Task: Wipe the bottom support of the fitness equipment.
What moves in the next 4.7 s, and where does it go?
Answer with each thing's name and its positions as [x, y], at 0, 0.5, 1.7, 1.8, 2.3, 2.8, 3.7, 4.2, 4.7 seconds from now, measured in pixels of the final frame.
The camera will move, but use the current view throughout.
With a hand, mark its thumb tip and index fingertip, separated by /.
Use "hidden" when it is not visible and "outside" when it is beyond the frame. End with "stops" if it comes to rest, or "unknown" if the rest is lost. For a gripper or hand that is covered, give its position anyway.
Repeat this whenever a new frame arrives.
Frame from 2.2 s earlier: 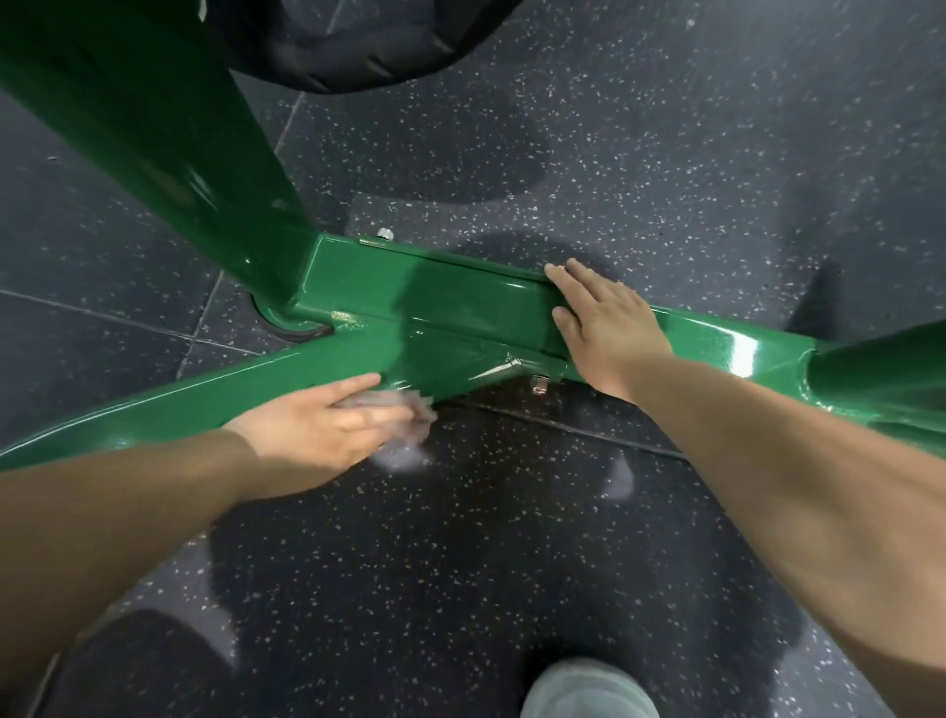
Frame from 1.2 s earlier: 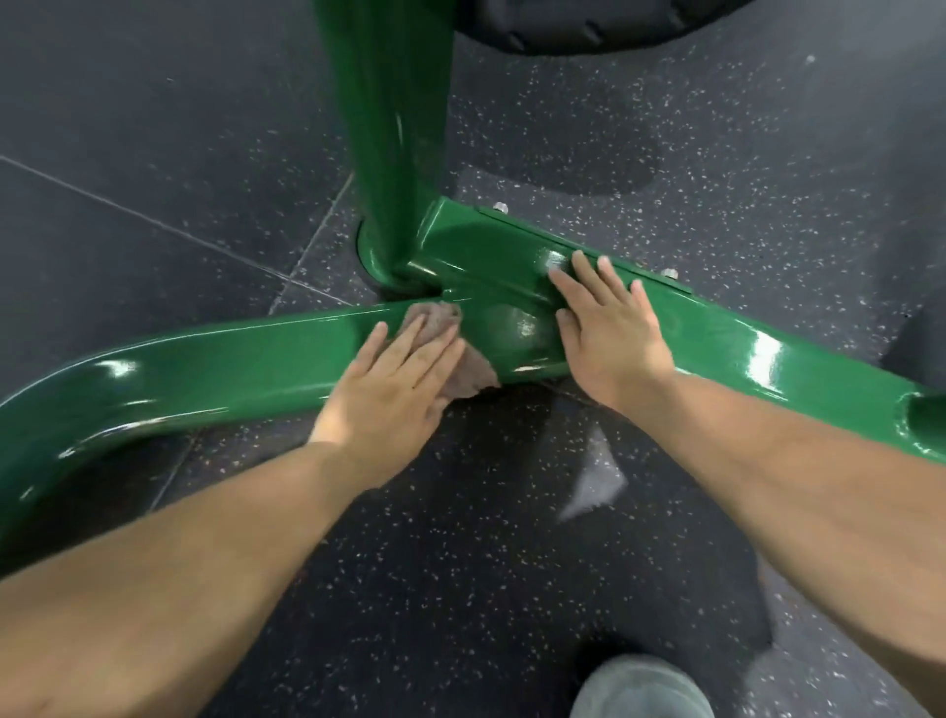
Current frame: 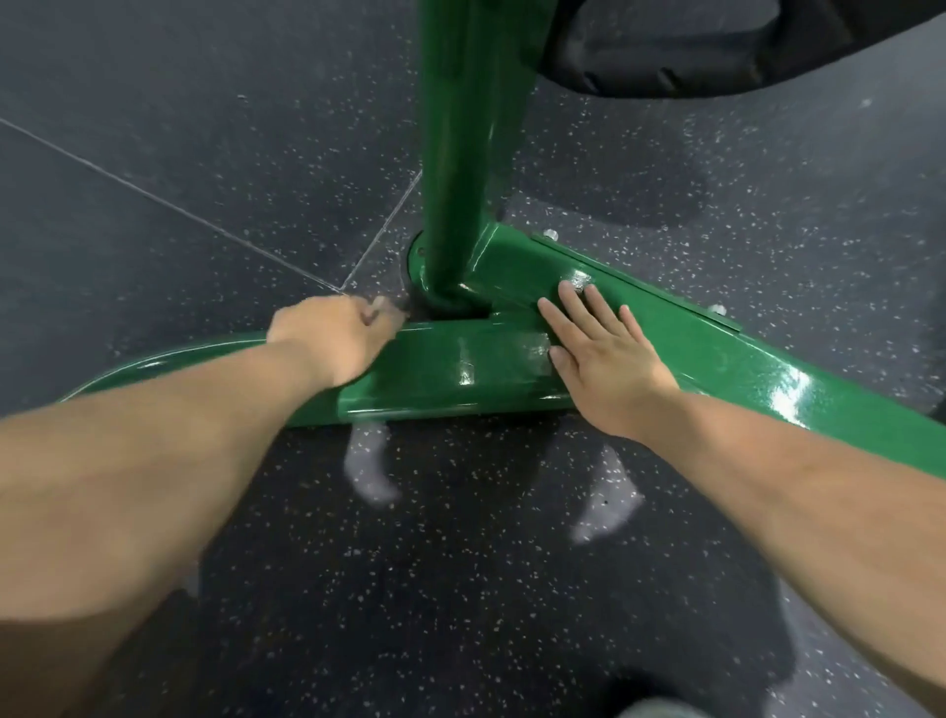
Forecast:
small grey-pink cleaning cloth: [384, 312] [475, 336] [388, 321] [327, 324] [367, 328] [481, 389] [422, 378] [240, 386] [180, 400]
left hand: [395, 303]/[368, 336] [483, 365]/[475, 315] [386, 307]/[371, 341] [325, 309]/[318, 351] [358, 336]/[366, 318] [468, 422]/[489, 355] [419, 406]/[430, 347] [239, 411]/[251, 349] [197, 448]/[174, 351]
right hand: [556, 341]/[546, 290] [537, 331]/[523, 284] [419, 330]/[419, 307] [418, 339]/[420, 312] [443, 320]/[435, 303] [554, 317]/[546, 275] [467, 335]/[455, 289] [372, 338]/[366, 298] [335, 319]/[339, 306]

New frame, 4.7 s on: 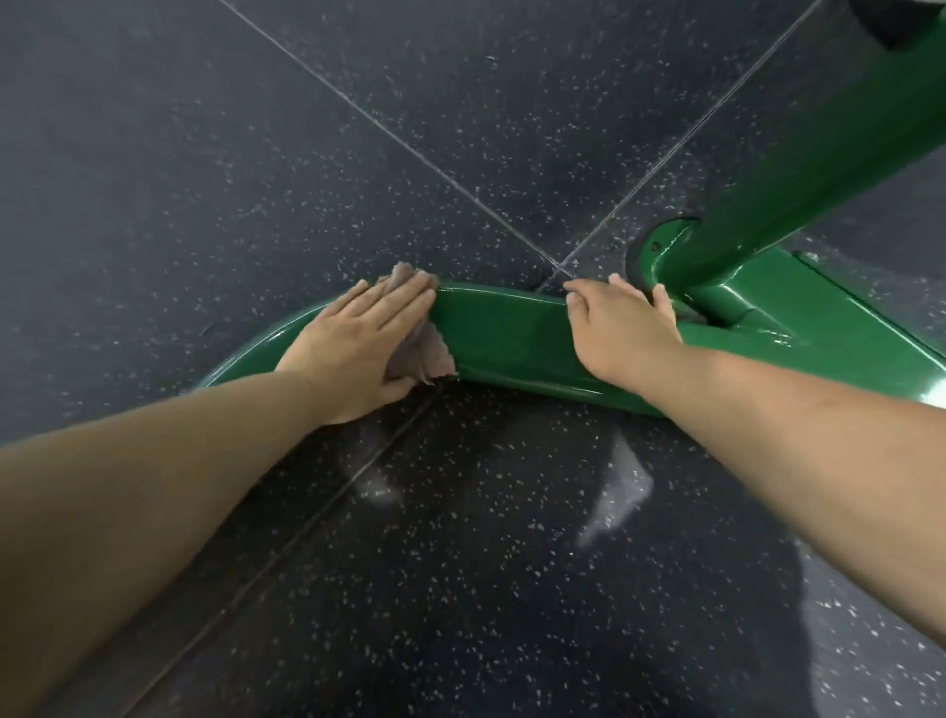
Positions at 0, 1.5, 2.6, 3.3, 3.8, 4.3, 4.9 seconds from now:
small grey-pink cleaning cloth: [420, 335] [394, 281] [228, 368] [336, 362] [238, 448] [336, 359] [159, 572]
left hand: [420, 384]/[429, 287] [436, 295]/[415, 260] [207, 338]/[219, 374] [330, 401]/[296, 322] [238, 514]/[186, 418] [318, 387]/[284, 308] [174, 600]/[93, 524]
right hand: [577, 293]/[567, 281] [485, 260]/[494, 285] [401, 271]/[419, 287] [396, 272]/[414, 279] [398, 275]/[411, 285] [401, 273]/[401, 277] [263, 408]/[237, 357]

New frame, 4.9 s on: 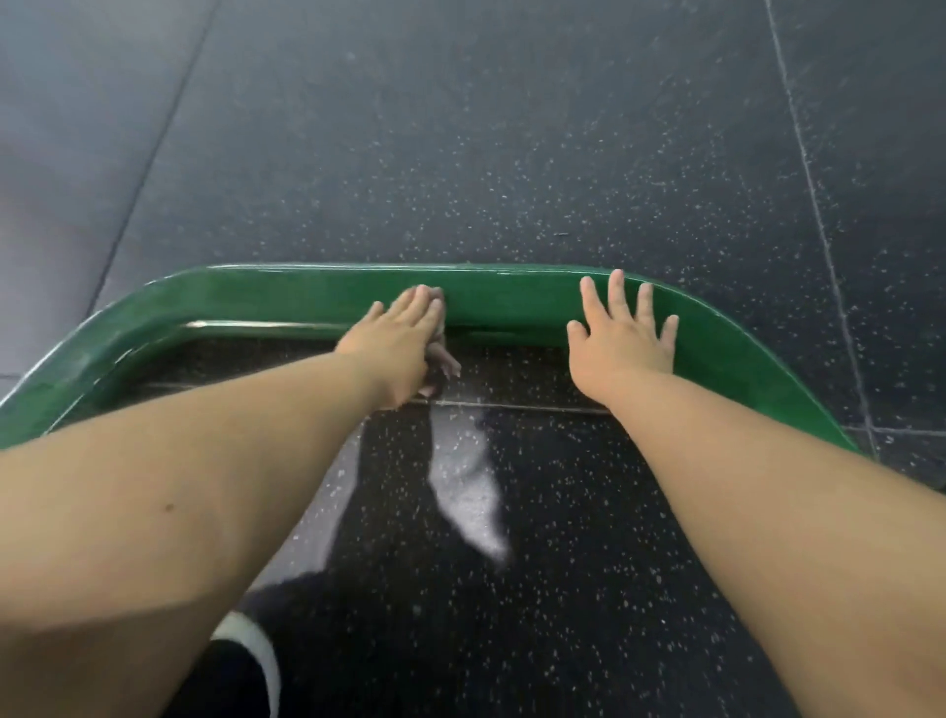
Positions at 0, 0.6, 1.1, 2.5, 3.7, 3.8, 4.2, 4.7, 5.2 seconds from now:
small grey-pink cleaning cloth: [436, 348] [478, 269] [444, 282] [393, 314] [265, 287] [289, 300] [229, 292] [198, 303] [227, 289]
left hand: [429, 370]/[435, 290] [474, 264]/[463, 249] [443, 250]/[434, 270] [366, 331]/[399, 279] [254, 247]/[276, 260] [295, 246]/[300, 268] [241, 244]/[245, 273] [193, 258]/[194, 271] [216, 323]/[239, 274]
right hand: [576, 317]/[587, 272] [577, 324]/[586, 272] [564, 318]/[578, 251] [497, 246]/[489, 272] [343, 254]/[354, 273] [344, 253]/[356, 269] [346, 256]/[358, 272] [344, 256]/[356, 272] [333, 234]/[344, 257]

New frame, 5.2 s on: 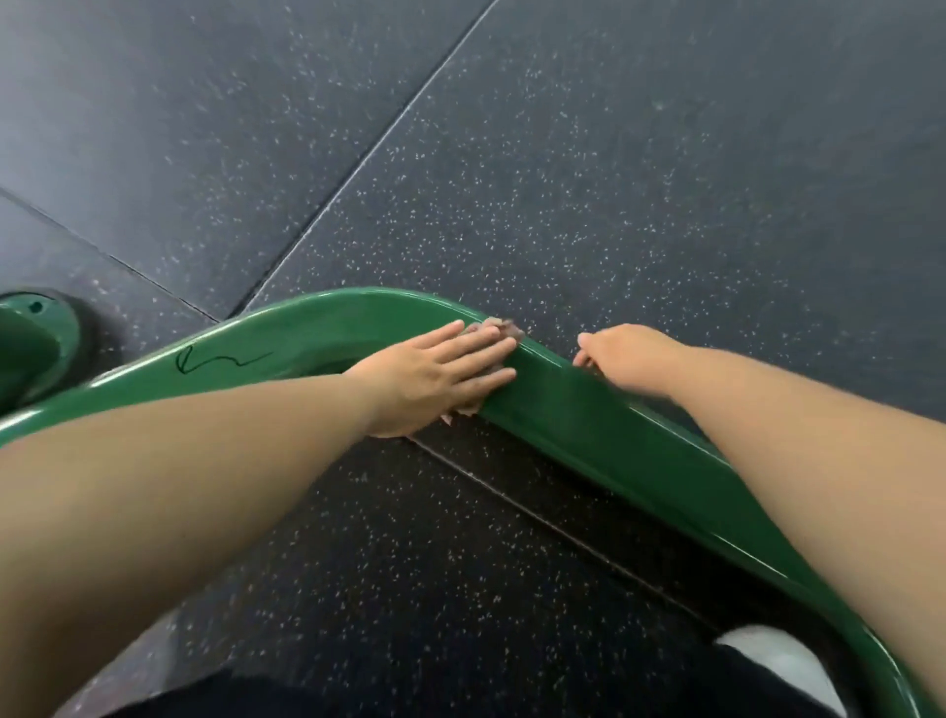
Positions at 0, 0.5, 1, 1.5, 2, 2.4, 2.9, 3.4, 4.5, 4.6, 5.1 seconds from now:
small grey-pink cleaning cloth: [485, 360] [471, 325] [305, 338] [298, 353] [304, 294] [359, 296] [344, 323] [267, 358] [166, 344] [234, 326] [57, 412]
left hand: [449, 385]/[510, 356] [447, 378]/[481, 341] [305, 380]/[314, 307] [305, 393]/[305, 316] [303, 282]/[289, 297] [356, 292]/[353, 288] [324, 360]/[349, 301] [273, 398]/[259, 318] [138, 330]/[134, 342] [208, 300]/[218, 314] [14, 388]/[44, 400]
right hand: [607, 344]/[590, 359] [483, 269]/[470, 310] [435, 272]/[447, 309] [434, 269]/[451, 305] [432, 271]/[441, 295] [418, 271]/[429, 306] [419, 277]/[435, 294] [342, 307]/[354, 278] [322, 321]/[325, 272] [322, 322]/[324, 272] [285, 337]/[283, 283]

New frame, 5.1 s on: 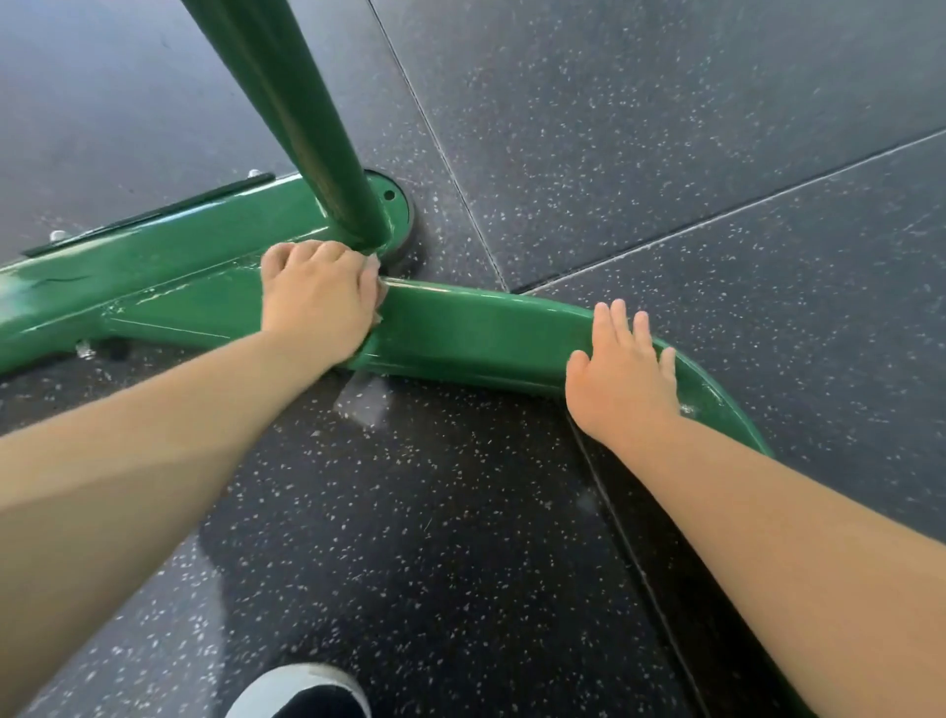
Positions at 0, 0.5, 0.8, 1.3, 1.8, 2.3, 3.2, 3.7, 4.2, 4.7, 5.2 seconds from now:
small grey-pink cleaning cloth: [372, 292] [344, 318] [476, 326] [304, 305] [102, 285] [111, 305] [490, 301] [200, 310] [215, 226] [246, 197] [244, 190]
left hand: [371, 258]/[364, 274] [363, 377]/[366, 313] [453, 374]/[486, 318] [305, 348]/[327, 286] [95, 334]/[111, 260] [74, 358]/[139, 288] [357, 286]/[367, 281] [88, 346]/[113, 274] [80, 302]/[80, 271] [150, 307]/[151, 256] [149, 311]/[148, 252]
right hand: [582, 347]/[602, 298] [520, 329]/[519, 277] [531, 333]/[515, 278] [410, 313]/[385, 255] [389, 300]/[376, 259] [388, 305]/[380, 257] [509, 309]/[492, 279] [257, 342]/[186, 290] [253, 227]/[238, 208] [281, 233]/[258, 151] [278, 227]/[269, 144]

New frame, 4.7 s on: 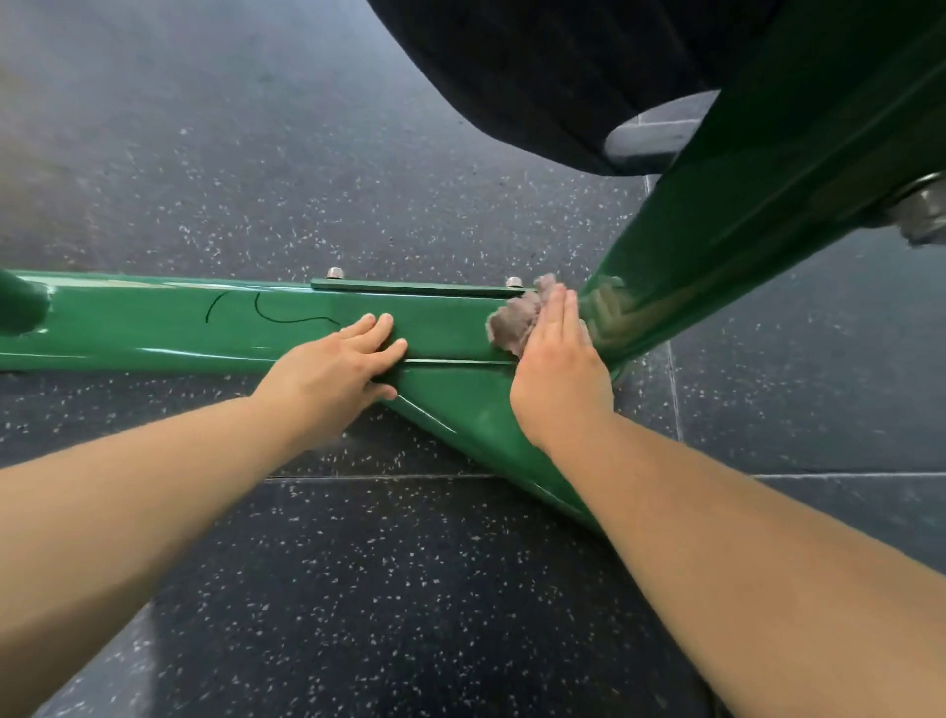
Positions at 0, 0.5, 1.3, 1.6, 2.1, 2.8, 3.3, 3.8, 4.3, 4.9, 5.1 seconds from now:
small grey-pink cleaning cloth: [522, 318] [517, 306] [483, 286] [501, 267] [454, 308] [401, 422] [503, 420] [500, 366] [541, 314] [540, 323] [539, 326]
left hand: [401, 379]/[409, 326] [396, 381]/[409, 322] [416, 386]/[404, 314] [415, 389]/[403, 313] [413, 388]/[402, 308] [292, 469]/[322, 437] [559, 418]/[524, 377] [520, 390]/[524, 358] [535, 321]/[554, 289] [554, 369]/[573, 315] [565, 363]/[573, 309]
right hand: [539, 361]/[552, 286] [532, 350]/[555, 276] [518, 307]/[504, 242] [535, 266]/[535, 234] [484, 369]/[447, 328] [451, 457]/[415, 441] [588, 419]/[580, 405] [599, 410]/[610, 446] [596, 402]/[613, 397] [596, 369]/[620, 343] [596, 369]/[617, 347]

